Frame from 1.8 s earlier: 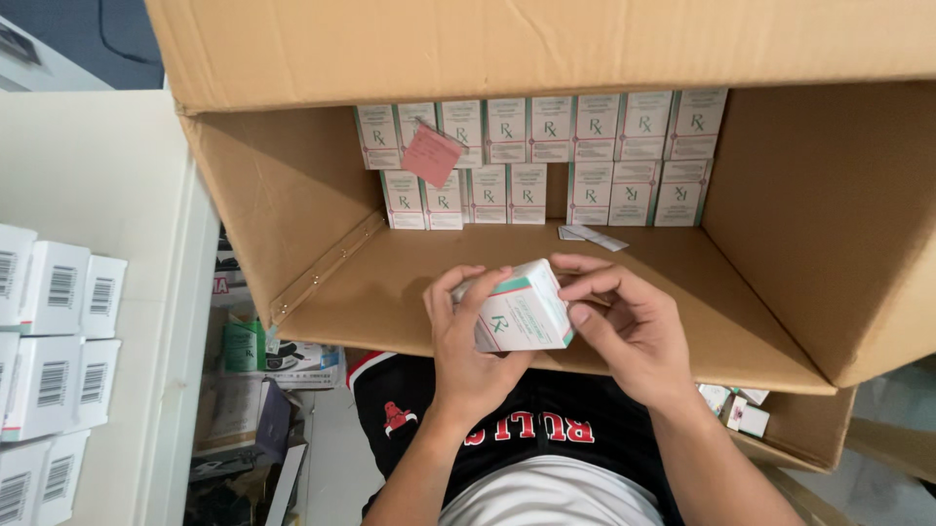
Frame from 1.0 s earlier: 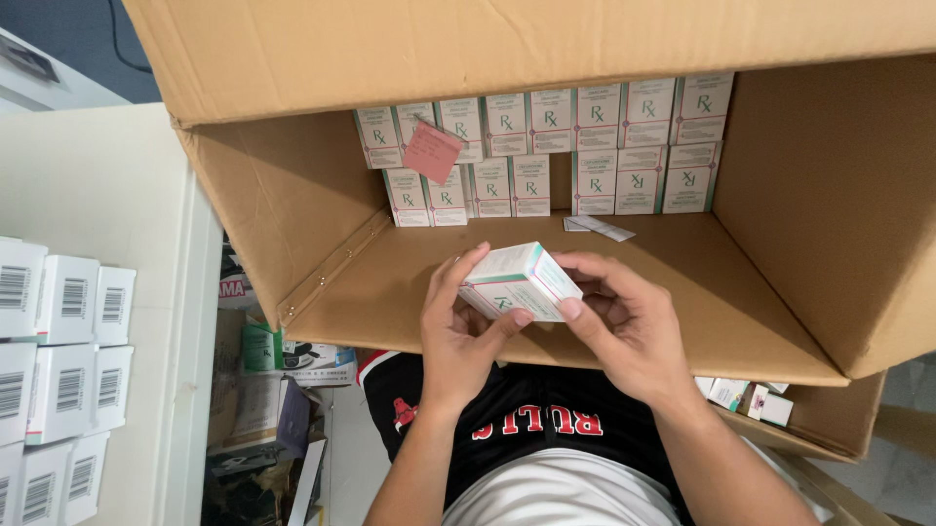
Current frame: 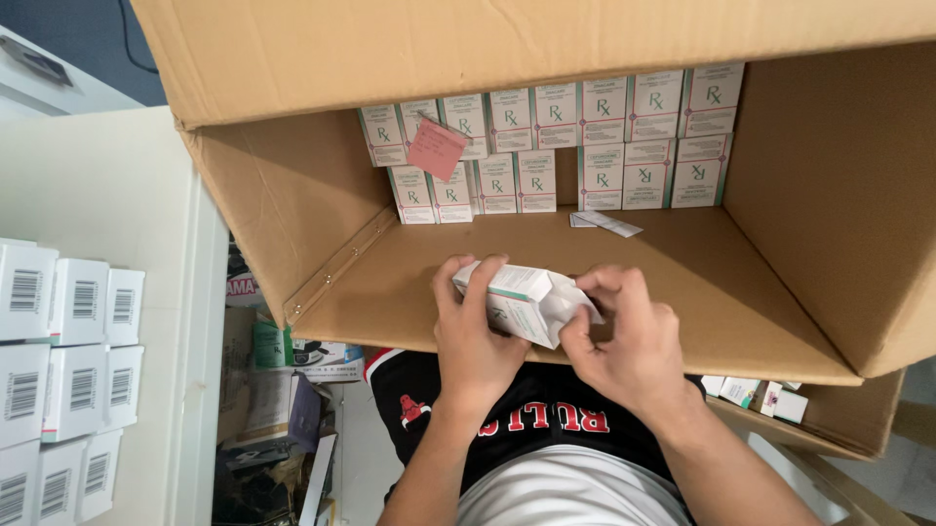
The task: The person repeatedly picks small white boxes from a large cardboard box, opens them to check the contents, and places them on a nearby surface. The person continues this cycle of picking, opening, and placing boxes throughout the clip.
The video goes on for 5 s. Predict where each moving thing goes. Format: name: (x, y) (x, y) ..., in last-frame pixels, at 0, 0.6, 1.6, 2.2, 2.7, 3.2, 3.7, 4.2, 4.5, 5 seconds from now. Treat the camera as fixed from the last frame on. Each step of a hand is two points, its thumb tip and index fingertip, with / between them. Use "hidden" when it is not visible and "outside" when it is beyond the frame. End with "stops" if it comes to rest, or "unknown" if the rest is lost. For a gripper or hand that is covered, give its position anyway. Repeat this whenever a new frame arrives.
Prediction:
white Rx medicine box: (519, 301) (512, 295) (509, 307) outside outside stops
white Rx medicine box: (467, 126) (467, 126) (467, 126) (467, 126) (467, 126) (503, 162) (557, 216) (544, 274) (527, 276) (507, 284)
left hand: (518, 327)/(500, 258) (531, 317)/(494, 255) (526, 360)/(494, 282) outside (458, 164)/(441, 128) (481, 148)/(489, 99) (539, 292)/(573, 186) (537, 315)/(517, 233) (525, 317)/(477, 232) (492, 303)/(483, 252)
right hand: (569, 301)/(590, 274) (551, 307)/(560, 286) (593, 278)/(589, 256) (539, 295)/(535, 265) (528, 319)/(528, 281) (539, 334)/(534, 296) (588, 286)/(673, 201) (590, 289)/(593, 234) (593, 285)/(595, 221) (566, 296)/(572, 255)

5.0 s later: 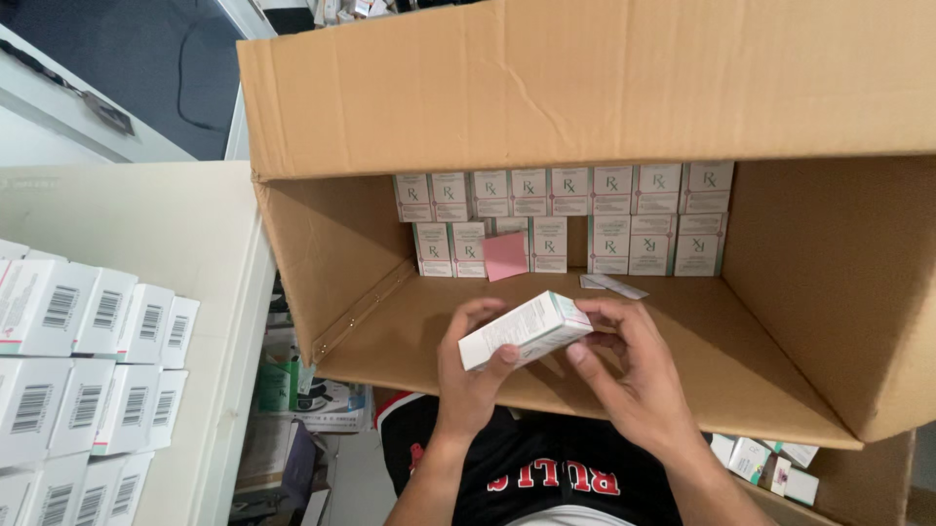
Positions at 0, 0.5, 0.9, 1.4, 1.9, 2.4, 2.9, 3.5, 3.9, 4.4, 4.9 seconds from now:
white Rx medicine box: (524, 332) (541, 342) (533, 344) (533, 338) (522, 333) (434, 329) outside stops
white Rx medicine box: (450, 196) (450, 196) (450, 196) (450, 196) (450, 196) (450, 196) (450, 196) (450, 196) (441, 198) (535, 366) (534, 353)
left hand: (510, 348)/(501, 302) (548, 363)/(521, 293) (541, 356)/(523, 303) (556, 367)/(511, 300) (555, 357)/(499, 300) (462, 393)/(410, 349) (77, 323)/outside (486, 206)/(454, 174) (471, 206)/(458, 179) (534, 384)/(559, 325) (541, 382)/(529, 311)
right hand: (577, 347)/(584, 309) (580, 357)/(577, 297) (580, 361)/(570, 310) (596, 348)/(602, 298) (564, 367)/(570, 331) (585, 329)/(576, 302) (571, 340)/(564, 308) (565, 371)/(558, 341) (561, 369)/(555, 338) (577, 355)/(582, 293) (579, 360)/(574, 308)

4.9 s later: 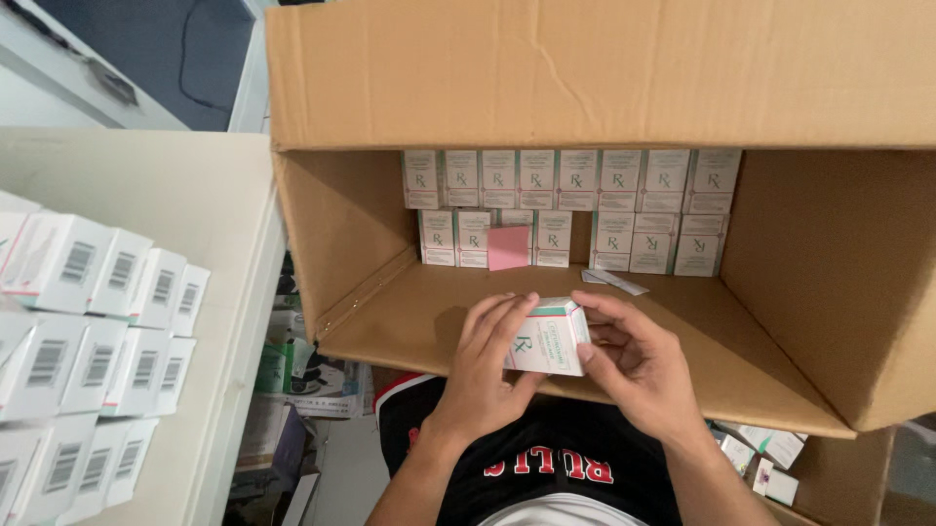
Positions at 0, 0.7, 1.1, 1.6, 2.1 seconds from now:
left hand: (542, 372)/(534, 301) (530, 360)/(544, 307) (529, 356)/(523, 298) (550, 352)/(517, 295) (553, 351)/(509, 283)
right hand: (581, 351)/(579, 300) (579, 355)/(589, 290) (590, 338)/(605, 281) (562, 348)/(572, 315) (574, 336)/(571, 309)

